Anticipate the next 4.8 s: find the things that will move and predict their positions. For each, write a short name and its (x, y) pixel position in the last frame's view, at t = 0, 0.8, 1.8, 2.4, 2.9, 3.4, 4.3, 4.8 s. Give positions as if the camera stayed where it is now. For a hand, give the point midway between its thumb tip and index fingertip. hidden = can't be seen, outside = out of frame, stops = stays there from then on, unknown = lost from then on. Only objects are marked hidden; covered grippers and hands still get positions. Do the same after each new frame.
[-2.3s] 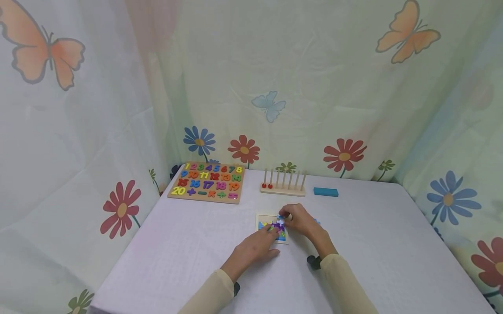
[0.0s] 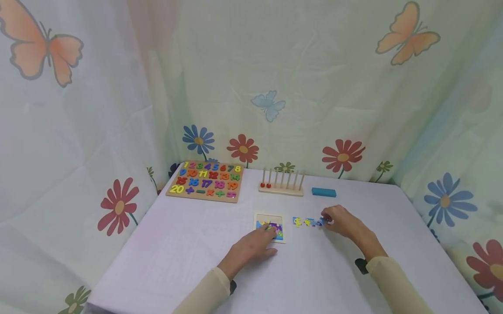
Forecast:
right hand: (333, 223) (334, 225) (334, 226) (335, 224) (334, 223) (303, 217) (274, 224) (274, 226)

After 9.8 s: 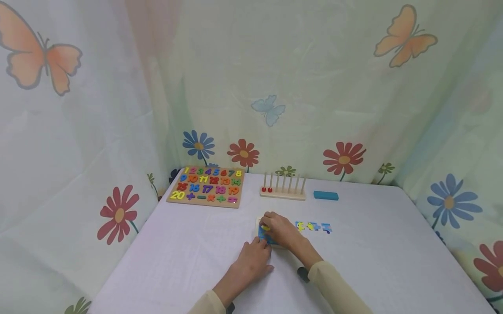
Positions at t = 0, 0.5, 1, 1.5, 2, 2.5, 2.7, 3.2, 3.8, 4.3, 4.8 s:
light blue and yellow jigsaw piece: (263, 229) (264, 231) (264, 230) (265, 230) (268, 228) (284, 223) (290, 225) (302, 229) (302, 235) stops
right hand: (273, 231) (276, 229) (276, 229) (278, 228) (282, 225) (296, 222) (303, 223) (313, 228) (315, 234) stops

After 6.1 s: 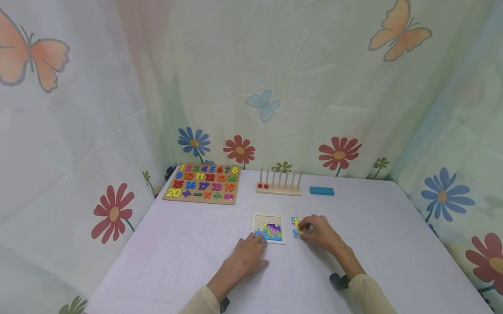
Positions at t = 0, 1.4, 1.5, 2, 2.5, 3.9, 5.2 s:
right hand: (309, 233) (309, 233) (309, 233) (289, 222) (279, 227) stops

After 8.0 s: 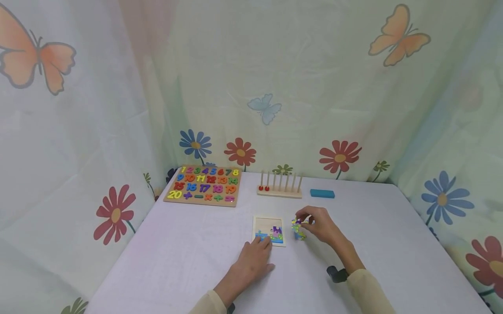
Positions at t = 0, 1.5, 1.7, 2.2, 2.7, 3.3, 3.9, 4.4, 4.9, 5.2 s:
purple, pink and green jigsaw piece: (298, 224) (313, 235) stops
right hand: (308, 221) (324, 232) (323, 232) (324, 232) (322, 236) (322, 238) (332, 228) (322, 236) stops

